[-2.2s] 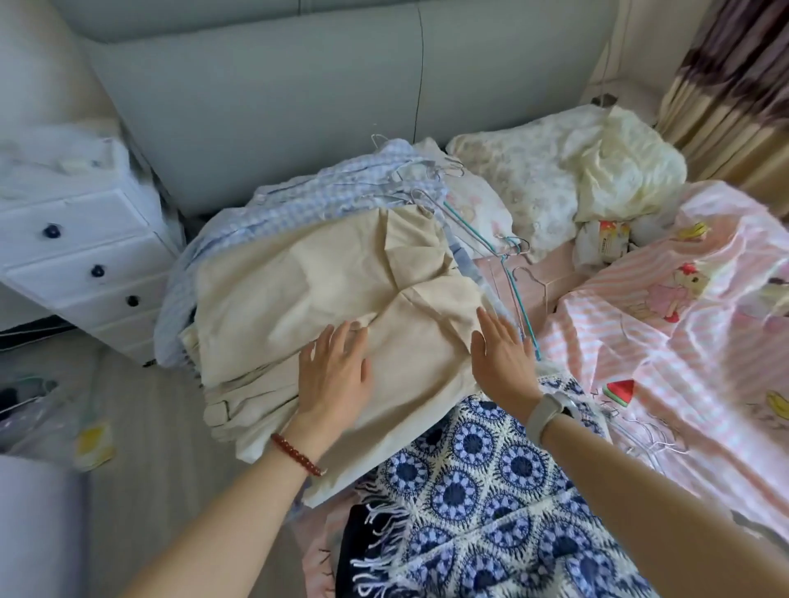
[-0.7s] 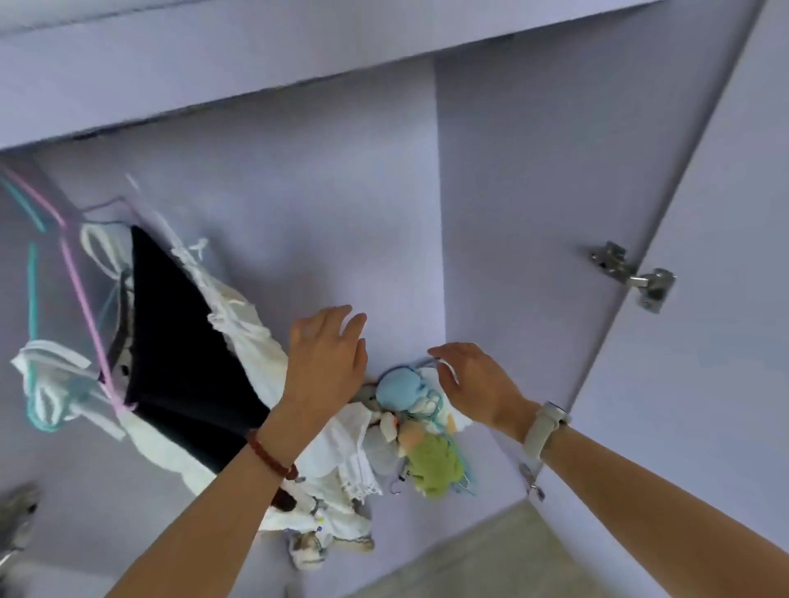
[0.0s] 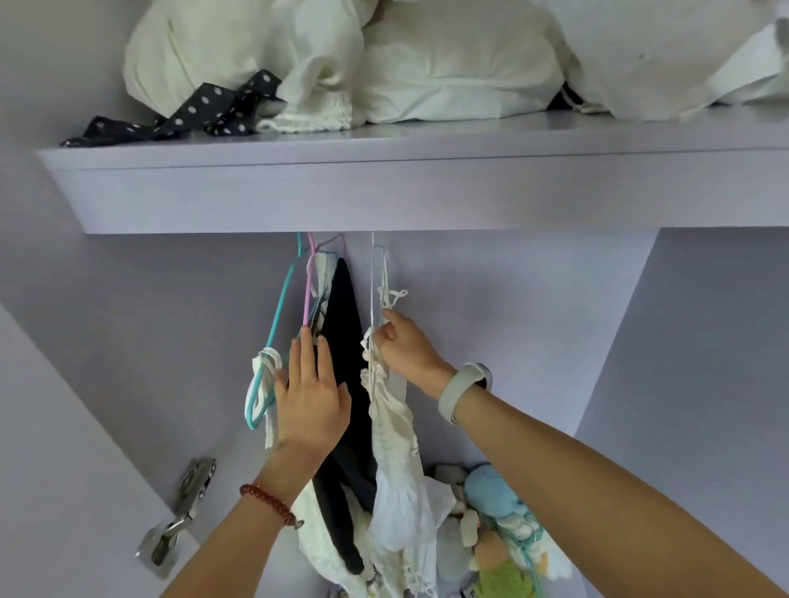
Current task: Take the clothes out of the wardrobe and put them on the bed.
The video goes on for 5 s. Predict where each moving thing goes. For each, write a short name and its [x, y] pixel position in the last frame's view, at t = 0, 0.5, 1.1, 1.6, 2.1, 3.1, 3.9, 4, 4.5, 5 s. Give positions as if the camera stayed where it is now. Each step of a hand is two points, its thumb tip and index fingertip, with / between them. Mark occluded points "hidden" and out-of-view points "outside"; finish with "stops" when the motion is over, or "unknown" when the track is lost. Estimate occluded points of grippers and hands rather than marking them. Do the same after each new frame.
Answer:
white smocked dress on white wire hanger: [397, 450] [382, 419] [514, 532] outside outside hidden hidden hidden hidden hidden
left hand: [341, 379]/[318, 333] [334, 384]/[320, 340] [492, 472]/[453, 409] [651, 516]/[649, 503] outside unknown
right hand: [378, 326]/[378, 319] [411, 291]/[394, 292] [641, 488]/[625, 494] outside outside unknown

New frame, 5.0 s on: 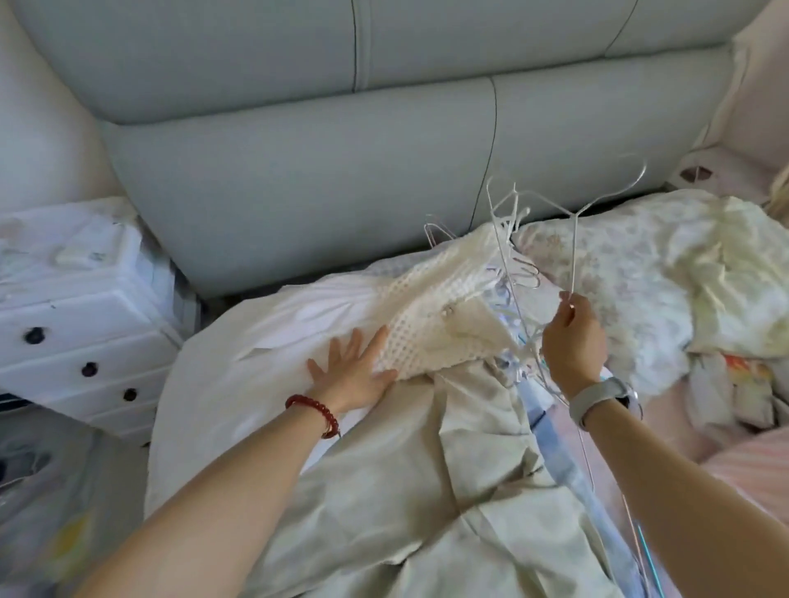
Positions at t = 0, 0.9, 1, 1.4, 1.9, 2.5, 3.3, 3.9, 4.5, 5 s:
white smocked dress on white wire hanger: [357, 314] [314, 340] stops
left hand: [392, 368]/[382, 325] [268, 391]/[265, 340] [220, 452]/[216, 388] outside unknown
right hand: [571, 302]/[565, 292] [425, 374]/[442, 333] [392, 429]/[407, 375] outside unknown

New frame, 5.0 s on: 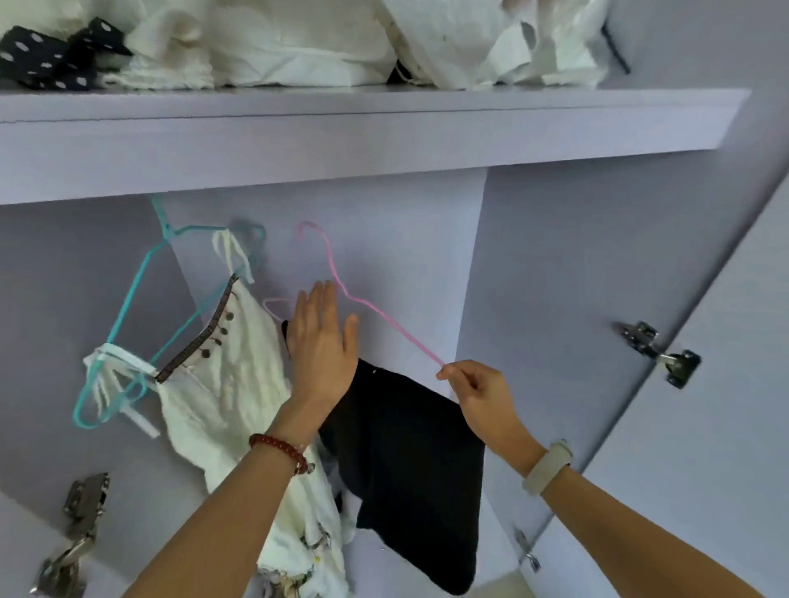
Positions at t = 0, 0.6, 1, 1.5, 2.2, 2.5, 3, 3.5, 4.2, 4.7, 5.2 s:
black trousers on pink hanger: [413, 456] outside outside hidden outside hidden outside outside stops
left hand: [349, 316]/[329, 285] [675, 496]/[702, 526] outside unknown
right hand: [449, 369]/[435, 379] outside unknown

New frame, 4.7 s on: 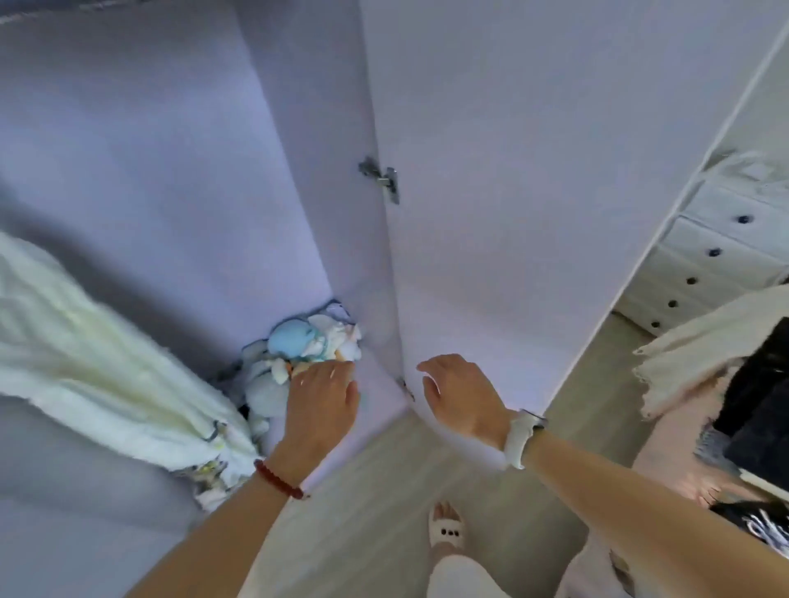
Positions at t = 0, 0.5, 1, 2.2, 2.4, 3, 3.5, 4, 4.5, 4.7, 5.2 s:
cream sundress on turquoise hanger: [105, 364] [105, 364] [61, 351] [117, 334] [143, 335] [228, 353] [258, 412] [461, 465] [716, 509] [768, 497] outside
left hand: [349, 387]/[348, 379] outside outside outside [36, 166]/[35, 168] [76, 208]/[88, 215] [190, 266]/[194, 273] [507, 307]/[505, 329] outside outside outside
right hand: [426, 373]/[415, 359] [130, 262]/[119, 250] [0, 248]/[1, 253] [12, 175]/[30, 173] [53, 174]/[73, 176] [225, 202]/[241, 216] [326, 277]/[340, 291] [777, 371]/[764, 376] outside outside outside

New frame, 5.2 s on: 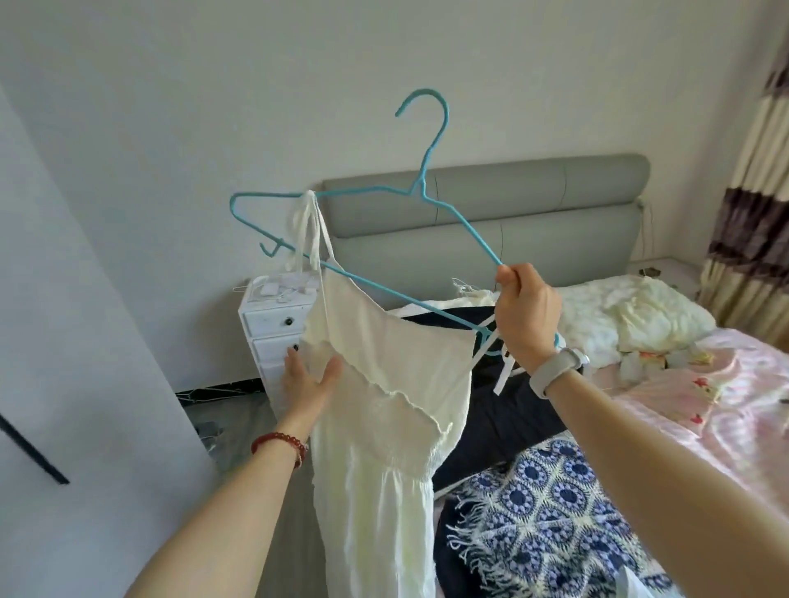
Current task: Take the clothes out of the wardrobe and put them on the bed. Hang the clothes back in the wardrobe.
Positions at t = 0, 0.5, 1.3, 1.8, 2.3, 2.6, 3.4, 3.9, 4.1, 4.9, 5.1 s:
cream sundress on turquoise hanger: [376, 432] [368, 364] [420, 220] [415, 309] [418, 310] [407, 317] [395, 327] stops
left hand: [335, 356]/[296, 346] [320, 292]/[320, 309] [421, 143]/[421, 154] [441, 322]/[428, 309] [402, 297]/[408, 299] [425, 333]/[417, 315] [428, 372]/[423, 360] [457, 480]/[456, 462] [478, 536]/[479, 512] [591, 571]/[583, 544] [586, 583]/[576, 557]
right hand: [509, 263]/[503, 277] [494, 287]/[489, 298] [495, 210]/[489, 207] [489, 285]/[483, 290] [491, 306]/[485, 305] [481, 310]/[493, 307] [484, 368]/[487, 363] [516, 504]/[521, 492] [539, 573]/[543, 555] outside/[716, 588] [731, 591]/[725, 575]

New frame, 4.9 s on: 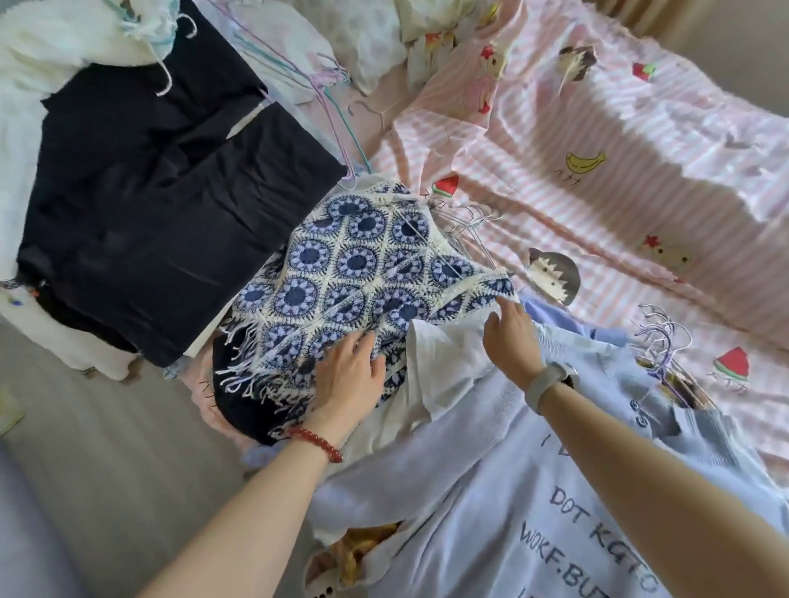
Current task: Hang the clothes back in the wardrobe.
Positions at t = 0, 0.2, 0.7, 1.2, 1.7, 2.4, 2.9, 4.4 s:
blue and white crochet top on white hanger: [351, 290] [351, 290] [352, 286] [368, 328] [368, 344] [276, 408] outside hidden
left hand: [380, 351]/[372, 323] [383, 355]/[374, 331] [378, 361]/[371, 347] [365, 276]/[355, 228] [346, 262]/[338, 271] [188, 594]/outside outside unknown
right hand: [494, 316]/[498, 299] [510, 292]/[506, 276] [486, 266]/[481, 274] [489, 308]/[495, 320] [516, 310]/[517, 333] [357, 381]/[373, 384] outside unknown

